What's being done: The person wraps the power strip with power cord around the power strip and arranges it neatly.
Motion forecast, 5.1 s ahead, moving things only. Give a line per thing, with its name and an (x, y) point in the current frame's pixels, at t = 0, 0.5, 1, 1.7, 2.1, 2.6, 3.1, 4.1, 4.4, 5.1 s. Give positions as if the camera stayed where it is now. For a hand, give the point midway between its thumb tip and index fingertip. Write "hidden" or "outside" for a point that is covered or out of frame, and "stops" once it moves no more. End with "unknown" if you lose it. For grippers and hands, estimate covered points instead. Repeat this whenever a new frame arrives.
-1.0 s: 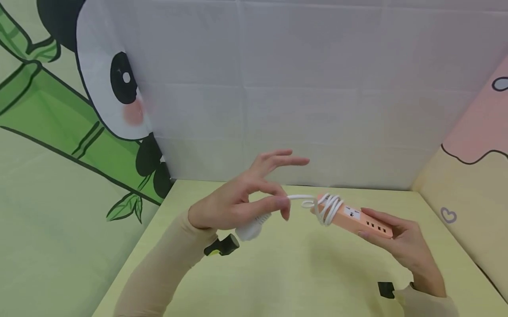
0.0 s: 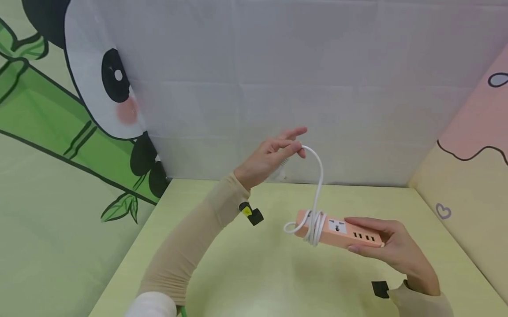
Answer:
orange power strip with white cord: (337, 229) (339, 222) (340, 218) (342, 218) (341, 221) (337, 227) (334, 223) (333, 212) (335, 210) (315, 216)
left hand: (294, 154) (299, 162) (299, 176) (300, 204) (288, 229) (279, 241) (280, 244) (295, 238) (295, 233) (276, 226)
right hand: (343, 232) (343, 225) (346, 220) (348, 219) (346, 221) (343, 230) (341, 228) (340, 217) (341, 214) (318, 220)

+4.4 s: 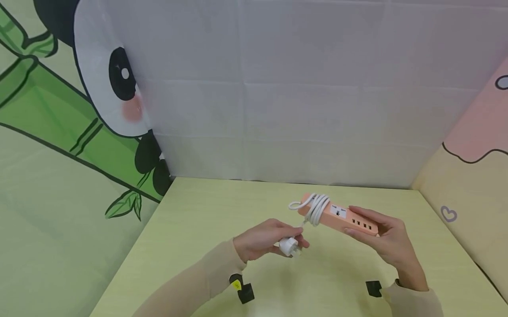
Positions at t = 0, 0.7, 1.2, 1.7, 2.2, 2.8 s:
orange power strip with white cord: (337, 215) (317, 221) (297, 235) (288, 246) stops
left hand: (296, 237) (277, 229) (261, 240) (256, 253) (255, 258) (251, 255)
right hand: (344, 220) (320, 225) (297, 239) (289, 252) stops

